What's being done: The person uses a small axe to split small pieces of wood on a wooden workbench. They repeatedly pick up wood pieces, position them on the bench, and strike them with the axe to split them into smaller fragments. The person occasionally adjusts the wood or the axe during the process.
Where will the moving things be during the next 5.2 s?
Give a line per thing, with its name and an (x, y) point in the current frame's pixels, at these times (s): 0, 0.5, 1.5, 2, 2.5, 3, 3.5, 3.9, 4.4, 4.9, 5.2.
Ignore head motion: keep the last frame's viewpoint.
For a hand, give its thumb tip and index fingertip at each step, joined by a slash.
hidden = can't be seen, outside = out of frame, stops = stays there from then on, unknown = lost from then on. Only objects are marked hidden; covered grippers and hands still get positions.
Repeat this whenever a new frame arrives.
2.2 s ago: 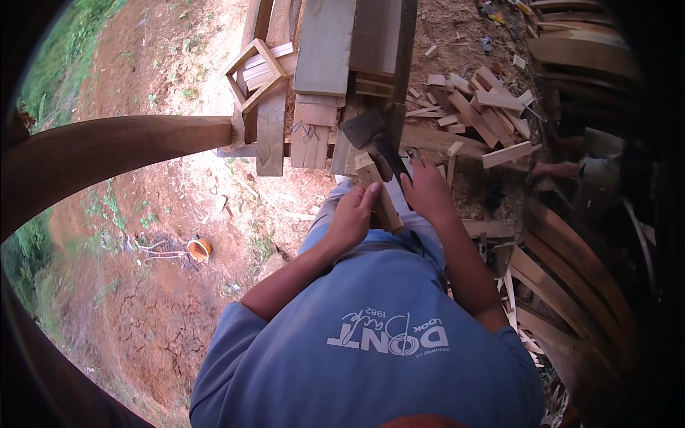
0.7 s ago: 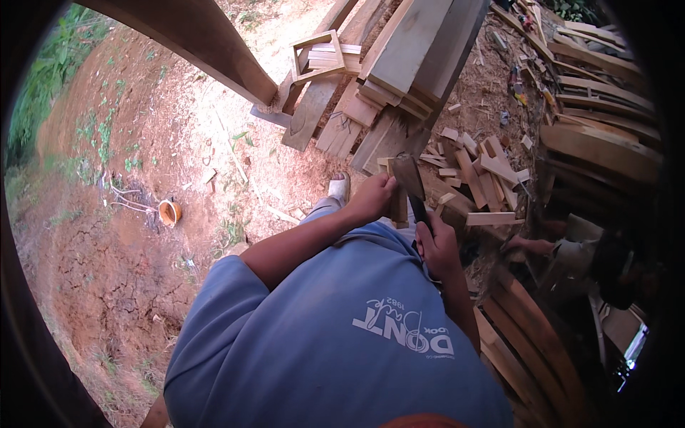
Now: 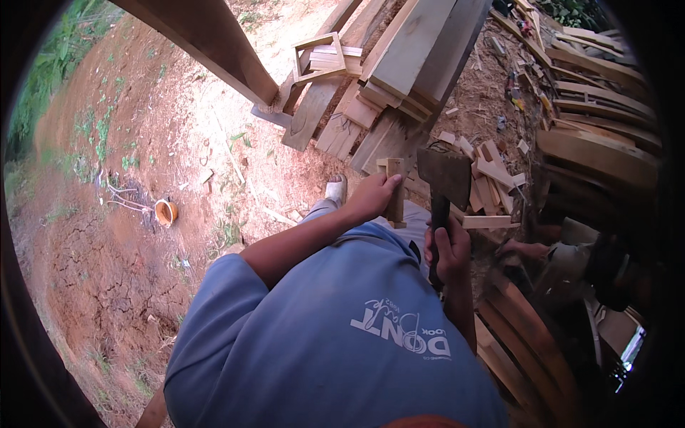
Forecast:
small axe with black handle: (441, 201) (439, 205) (432, 197) (436, 202) (415, 187) (411, 180) (414, 176) (441, 194) (441, 200) (437, 190) (436, 168)
small rectangular wooden frame: (393, 193) (379, 190) (390, 179) (392, 177) (387, 175) (387, 174) (388, 171) (383, 174) (386, 152) (390, 139) (398, 141)
left hand: (397, 178)/(389, 192) (386, 172)/(387, 181) (395, 171)/(395, 182) (396, 171)/(397, 182) (397, 171)/(396, 182) (393, 171)/(392, 181) (394, 170)/(392, 181) (395, 184)/(381, 174) (383, 161)/(385, 140) (385, 152)/(372, 138) (395, 153)/(379, 139)
right hand: (437, 226)/(428, 224) (427, 230)/(422, 231) (427, 224)/(425, 212) (427, 223)/(428, 215) (423, 210)/(423, 207) (415, 211)/(418, 199) (416, 205)/(417, 198) (433, 223)/(429, 219) (423, 236)/(431, 217) (421, 231)/(431, 215) (427, 212)/(439, 197)

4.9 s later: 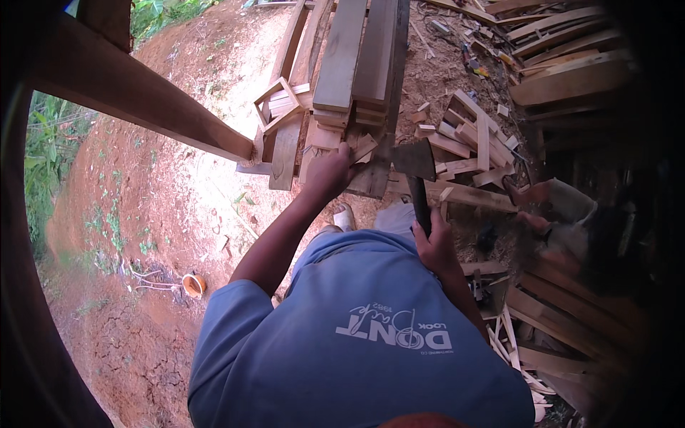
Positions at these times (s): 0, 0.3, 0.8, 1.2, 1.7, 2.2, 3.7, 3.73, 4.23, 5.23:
small axe with black handle: (415, 180) (404, 160) (417, 151) (395, 159) (396, 156) (397, 154) (390, 181) (389, 182) (385, 177) (378, 180)
small rectangular wooden frame: (359, 152) (366, 151) (368, 151) (366, 151) (367, 151) (368, 153) (357, 169) (356, 168) (366, 163) (366, 162)
left hand: (359, 165)/(344, 157) (367, 163)/(350, 155) (369, 161)/(355, 153) (369, 158)/(354, 150) (369, 159)/(354, 150) (369, 163)/(355, 153) (367, 167)/(369, 153) (366, 167)/(369, 152) (373, 164)/(373, 140) (364, 164)/(362, 146)
right hand: (414, 223)/(419, 206) (411, 203)/(419, 185) (417, 192)/(426, 179) (402, 197)/(411, 186) (403, 196)/(413, 185) (404, 190)/(412, 183) (391, 216)/(396, 213) (389, 216)/(396, 213) (384, 212)/(390, 210) (377, 210)/(387, 201)

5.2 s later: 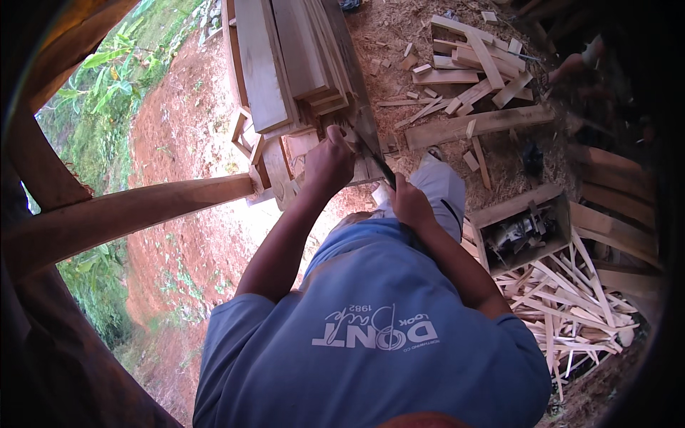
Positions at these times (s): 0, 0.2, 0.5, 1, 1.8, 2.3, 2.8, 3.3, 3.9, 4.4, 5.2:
small axe with black handle: (377, 158) (385, 156) (384, 157) (397, 162) (402, 172) (412, 174) (402, 172) (408, 170) (401, 172) (403, 171) (438, 173)
small rectangular wooden frame: (349, 152) (351, 155) (351, 153) (347, 165) (332, 157) (330, 157) (330, 157) (329, 157) (329, 157) (328, 156) (337, 148)
left hand: (348, 154)/(337, 138) (348, 154)/(337, 139) (350, 154)/(337, 137) (361, 142)/(350, 121) (365, 136)/(345, 116) (366, 137)/(346, 116) (366, 136)/(345, 115) (364, 137)/(345, 116) (365, 138)/(346, 116) (364, 138)/(343, 116) (356, 174)/(348, 167)
right hand: (388, 189)/(396, 175) (391, 186)/(401, 173) (391, 187)/(399, 172) (403, 197)/(409, 189) (411, 206)/(420, 190) (414, 206)/(424, 192) (408, 206)/(417, 191) (411, 203)/(421, 187) (407, 206)/(416, 192) (407, 206)/(418, 191) (439, 211)/(446, 207)

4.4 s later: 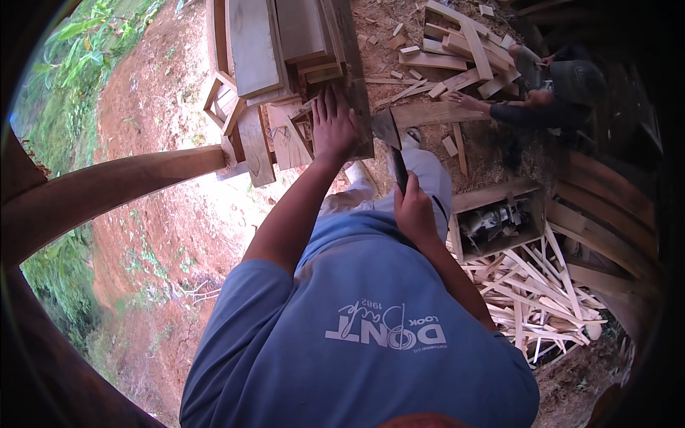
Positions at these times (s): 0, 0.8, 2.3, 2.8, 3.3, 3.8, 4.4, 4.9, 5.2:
small axe with black handle: (394, 151) (431, 157) (375, 69) (398, 106) (370, 109) (389, 120) (387, 113) (383, 126) (386, 102)
small rectangular wooden frame: (312, 128) (324, 120) (353, 137) (340, 114) (351, 118) stops
left hand: (353, 112)/(333, 87) (343, 150)/(335, 142) (353, 145)/(335, 125) (342, 126)/(328, 117) (350, 127)/(332, 124) (352, 127)/(338, 127) (349, 125)/(337, 125) (348, 129)/(338, 128) (342, 128)/(336, 127)
right hand: (395, 188)/(407, 173) (428, 195)/(434, 192) (373, 139)/(374, 114) (411, 154)/(419, 145) (390, 158)/(404, 152) (408, 173)/(423, 163) (407, 169)/(421, 161) (406, 172)/(421, 164) (398, 161)/(415, 150)

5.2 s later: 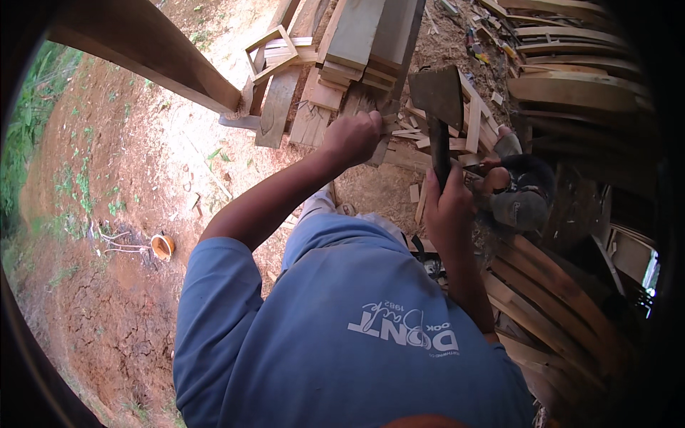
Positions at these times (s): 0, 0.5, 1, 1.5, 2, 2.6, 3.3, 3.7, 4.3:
small axe with black handle: (438, 126) (442, 126) (450, 131) (438, 129) (407, 220) (376, 259) (358, 274) (374, 251) (387, 147)
small rectangular wooden frame: (385, 126) (386, 126) (386, 126) (389, 127) (364, 121) (357, 132) (353, 138) (329, 165) (302, 174)
left hand: (370, 130)/(365, 127) (379, 133)/(366, 126) (378, 132)/(366, 126) (380, 134)/(366, 126) (345, 133)/(355, 108) (338, 143)/(343, 125) (340, 149)/(337, 124) (316, 170)/(316, 144) (291, 178)/(287, 159)
right hand: (428, 171)/(439, 170) (429, 169)/(440, 171) (431, 171)/(441, 169) (425, 175)/(433, 178) (403, 243)/(404, 249) (366, 274)/(368, 280) (347, 281)/(346, 290) (358, 266)/(359, 271) (381, 185)/(397, 175)

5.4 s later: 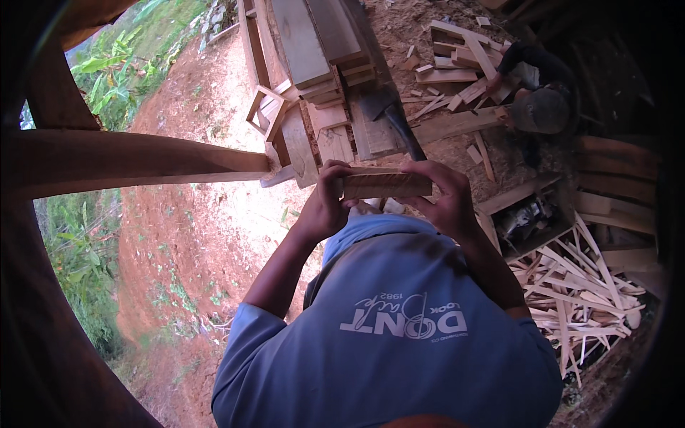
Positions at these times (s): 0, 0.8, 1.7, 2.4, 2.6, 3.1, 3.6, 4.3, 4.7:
small rectangular wooden frame: (385, 185) (378, 186) (436, 180) (449, 218) (440, 208) (413, 190) (427, 190) (440, 188) (446, 186)
left hand: (363, 201)/(347, 168) (361, 222)/(339, 193) (412, 162)/(408, 159) (430, 218)/(452, 204) (430, 207)/(440, 195) (424, 186)/(418, 172) (442, 171)/(432, 172) (453, 172)/(440, 171) (447, 179)/(450, 169)
right hand: (402, 198)/(405, 167) (408, 197)/(418, 164) (439, 198)/(454, 190) (451, 227)/(465, 229) (442, 221)/(456, 219) (419, 196)/(431, 186) (430, 193)/(445, 189) (445, 189)/(458, 182) (452, 186)/(461, 184)

